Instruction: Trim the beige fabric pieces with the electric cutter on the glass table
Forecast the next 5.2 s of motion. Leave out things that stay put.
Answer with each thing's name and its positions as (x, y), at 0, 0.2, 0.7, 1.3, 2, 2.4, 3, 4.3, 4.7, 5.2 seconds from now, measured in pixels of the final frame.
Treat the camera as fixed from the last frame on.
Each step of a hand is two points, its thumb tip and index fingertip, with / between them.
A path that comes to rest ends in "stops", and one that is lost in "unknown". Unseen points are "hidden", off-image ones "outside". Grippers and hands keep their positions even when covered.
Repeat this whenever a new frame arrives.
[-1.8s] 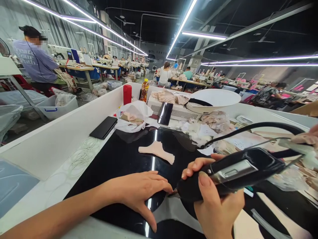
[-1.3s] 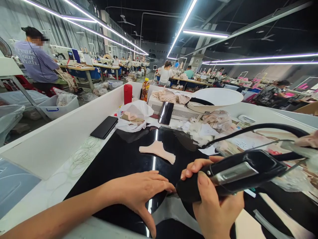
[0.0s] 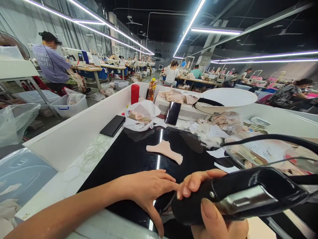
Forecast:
black electric cutter: (238, 197) (234, 195) (274, 189) (264, 187) (264, 196) (270, 203) (289, 226) (301, 202) (279, 206) (275, 194)
sheer beige fabric piece: (168, 214) (168, 214) (179, 206) (175, 201) (174, 202) (174, 203) (175, 204) (187, 205) (185, 205) (186, 201)
left hand: outside/(186, 200) outside/(184, 200) (168, 215)/(162, 211) (173, 213)/(179, 192) outside/(184, 200) outside/(184, 200) outside/(183, 202) (176, 213)/(183, 217) (175, 219)/(185, 217) (172, 221)/(185, 216)
right hand: (204, 191)/(208, 177) (201, 186)/(207, 173) (233, 175)/(248, 170) (226, 175)/(239, 171) (225, 184)/(239, 176) (226, 190)/(238, 180) (237, 210)/(243, 192) (248, 183)/(266, 180) (233, 191)/(246, 183) (232, 180)/(249, 176)

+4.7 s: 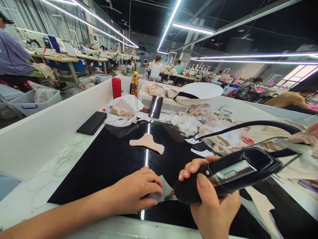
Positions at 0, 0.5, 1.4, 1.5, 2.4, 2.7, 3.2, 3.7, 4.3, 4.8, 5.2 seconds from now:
black electric cutter: (226, 175) (226, 168) (220, 180) (219, 180) (250, 175) (244, 174) (246, 175) (254, 173) (255, 174) (250, 160) (251, 153)
left hand: (156, 204)/(164, 200) (154, 206)/(164, 199) (154, 214)/(166, 199) (155, 214)/(166, 200) (156, 214)/(162, 197) (158, 218)/(167, 201) (158, 219)/(167, 202) (157, 218)/(167, 202) (156, 214)/(168, 200) (153, 191)/(157, 183) (154, 185)/(155, 183)
right hand: (197, 170)/(206, 162) (197, 161)/(209, 156) (190, 173)/(199, 163) (190, 173)/(200, 163) (214, 163)/(227, 160) (213, 164)/(224, 160) (213, 165)/(225, 161) (220, 164)/(233, 162) (222, 163)/(235, 162) (211, 160)/(221, 155) unknown

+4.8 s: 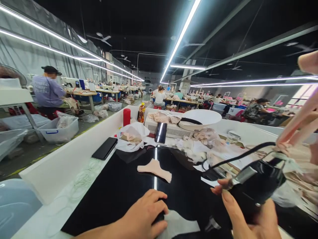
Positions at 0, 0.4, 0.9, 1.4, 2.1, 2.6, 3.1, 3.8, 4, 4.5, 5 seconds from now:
black electric cutter: (251, 188) (251, 181) stops
sheer beige fabric piece: (176, 224) (174, 222) (162, 202) (157, 167) (153, 167) (160, 170) (153, 166) stops
sheer beige fabric piece: hidden hidden hidden hidden hidden hidden (234, 235) (234, 235) (234, 235) (235, 236) (257, 222)
left hand: (164, 230)/(168, 218) (164, 220)/(165, 218) (159, 199)/(159, 200) (151, 165)/(151, 165) (150, 166)/(148, 166) (158, 178)/(156, 180) outside outside outside outside outside

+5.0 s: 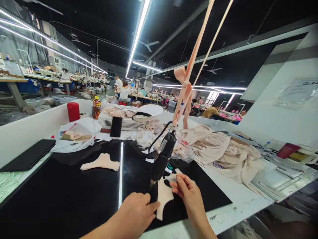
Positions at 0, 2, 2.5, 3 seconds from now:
sheer beige fabric piece: (172, 178) (173, 206) (169, 211) (157, 219)
right hand: (176, 175)/(173, 177) (180, 186)/(177, 197) (180, 188)/(174, 200) (169, 193)/(162, 207)

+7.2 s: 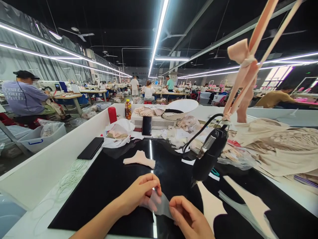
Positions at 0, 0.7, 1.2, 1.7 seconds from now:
sheer beige fabric piece: (159, 204) (162, 200) stops
sheer gray mesh piece: (239, 208) (239, 208) (239, 208) (232, 196)
left hand: (161, 182)/(158, 188) (152, 195)/(159, 197) (155, 189)/(158, 192) (155, 188)/(157, 194)
right hand: (170, 204)/(169, 211) (173, 207)/(169, 206) (233, 208)/(228, 205) (232, 201)/(230, 207)

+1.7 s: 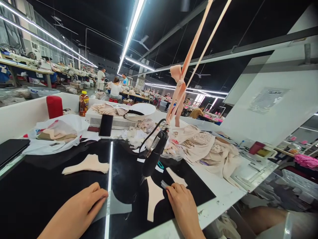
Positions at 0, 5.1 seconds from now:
sheer gray mesh piece: (166, 186) (98, 226)
left hand: (104, 197)/(106, 202) (124, 216)/(116, 220)

